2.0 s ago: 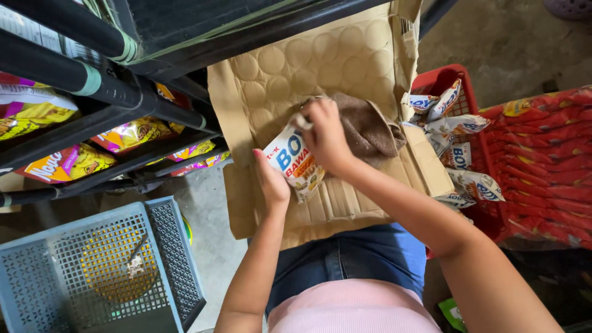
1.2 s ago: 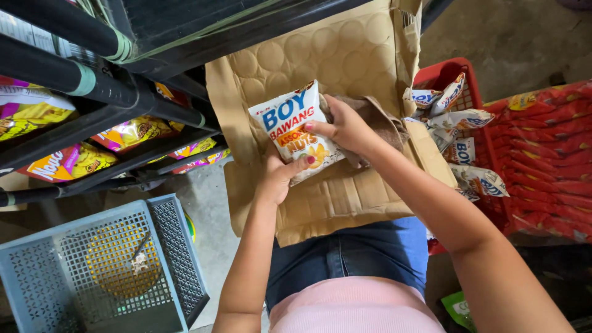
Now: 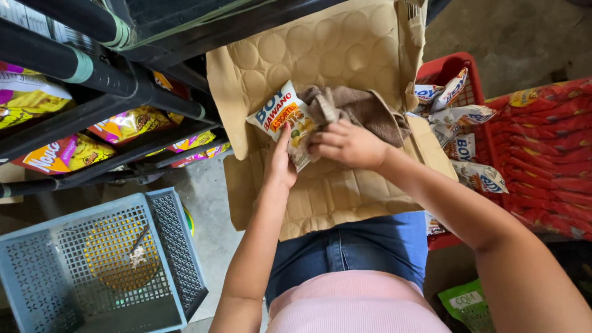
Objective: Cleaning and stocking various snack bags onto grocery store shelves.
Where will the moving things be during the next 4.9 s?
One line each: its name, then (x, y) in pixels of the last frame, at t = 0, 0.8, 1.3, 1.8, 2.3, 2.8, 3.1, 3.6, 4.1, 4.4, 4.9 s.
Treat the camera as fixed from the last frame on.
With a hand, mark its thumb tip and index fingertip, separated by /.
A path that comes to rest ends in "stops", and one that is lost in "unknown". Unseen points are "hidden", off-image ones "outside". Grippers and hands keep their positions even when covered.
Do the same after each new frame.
white Boy Bawang nuts bag: (289, 125) (291, 145) (293, 147) (295, 152) (295, 145) (296, 144) (297, 143) (301, 150) (301, 155) (303, 146) (302, 144)
brown cloth: (359, 113) (354, 117) (352, 117) (353, 117) (353, 119) (367, 113) (361, 111) (356, 116) (341, 118) (349, 122) (350, 132)
left hand: (290, 122)/(290, 125) (303, 172)/(281, 135) (302, 175)/(294, 147) (305, 176)/(290, 147) (312, 177)/(294, 141) (314, 175)/(295, 138) (317, 178)/(296, 140) (315, 178)/(295, 140) (317, 176)/(300, 149) (317, 176)/(298, 143) (315, 176)/(296, 143)
right hand: (313, 156)/(315, 152) (289, 158)/(290, 150) (274, 154)/(279, 144) (271, 143)/(277, 136) (299, 150)/(305, 144) (304, 134)/(309, 129) (308, 132)/(312, 129) (289, 130)/(293, 128) (275, 133)/(277, 129) (298, 115)/(303, 110) (326, 165)/(329, 160)

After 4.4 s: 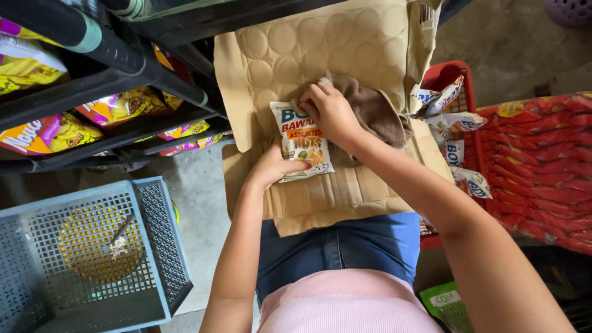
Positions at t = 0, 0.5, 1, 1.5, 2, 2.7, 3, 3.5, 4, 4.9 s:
white Boy Bawang nuts bag: (301, 139) (300, 136) (303, 133) (396, 98) outside hidden hidden hidden hidden hidden
brown cloth: (370, 113) (365, 119) (348, 149) stops
left hand: (314, 171)/(295, 136) (312, 170)/(294, 135) (331, 181)/(305, 140) (383, 165)/(357, 104) (431, 111)/outside unknown
right hand: (300, 106)/(305, 101) (325, 159)/(328, 155) (348, 170)/(351, 102) (421, 97)/(428, 66) unknown

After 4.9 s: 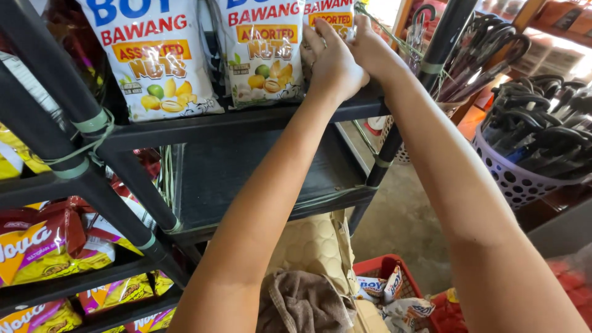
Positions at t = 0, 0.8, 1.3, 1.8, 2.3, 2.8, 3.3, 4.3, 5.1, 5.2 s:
white Boy Bawang nuts bag: (329, 20) (316, 26) (313, 28) (317, 30) (320, 28) (324, 27) (332, 32) hidden hidden hidden
white Boy Bawang nuts bag: (393, 284) (393, 284) (393, 284) (393, 284) (393, 284) (393, 284) (393, 284) (393, 284) (403, 281) (406, 282)
left hand: (357, 67)/(316, 19) (350, 72)/(324, 23) (358, 71)/(326, 28) (353, 69)/(328, 23) (356, 75)/(333, 35) (355, 73)/(335, 59) (371, 60)/(369, 39) (474, 233)/(460, 206) (409, 295)/(390, 283) (411, 297)/(395, 283)
right hand: (345, 47)/(355, 15) (333, 47)/(332, 17) (338, 37)/(342, 25) (352, 21)/(346, 25) (340, 42)/(337, 39) (351, 58)/(346, 60) (368, 39)/(363, 25) (471, 240)/(490, 207) (409, 294)/(407, 290) (415, 295)/(414, 290)

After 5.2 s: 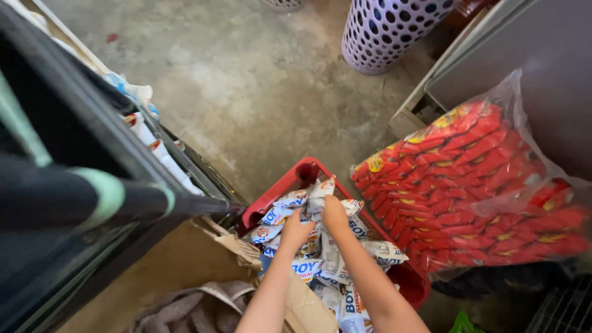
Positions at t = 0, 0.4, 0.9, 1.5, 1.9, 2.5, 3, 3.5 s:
brown cloth: (192, 312) (192, 312) (192, 312) (192, 312) (183, 312) (230, 300) (224, 283) (209, 304)
white Boy Bawang nuts bag: (320, 194) (322, 221) outside outside outside outside outside outside
left hand: (315, 224)/(301, 211) (325, 248)/(311, 201) outside outside outside outside outside outside
right hand: (327, 208)/(325, 203) (343, 222)/(339, 204) outside/(220, 320) outside outside outside outside outside

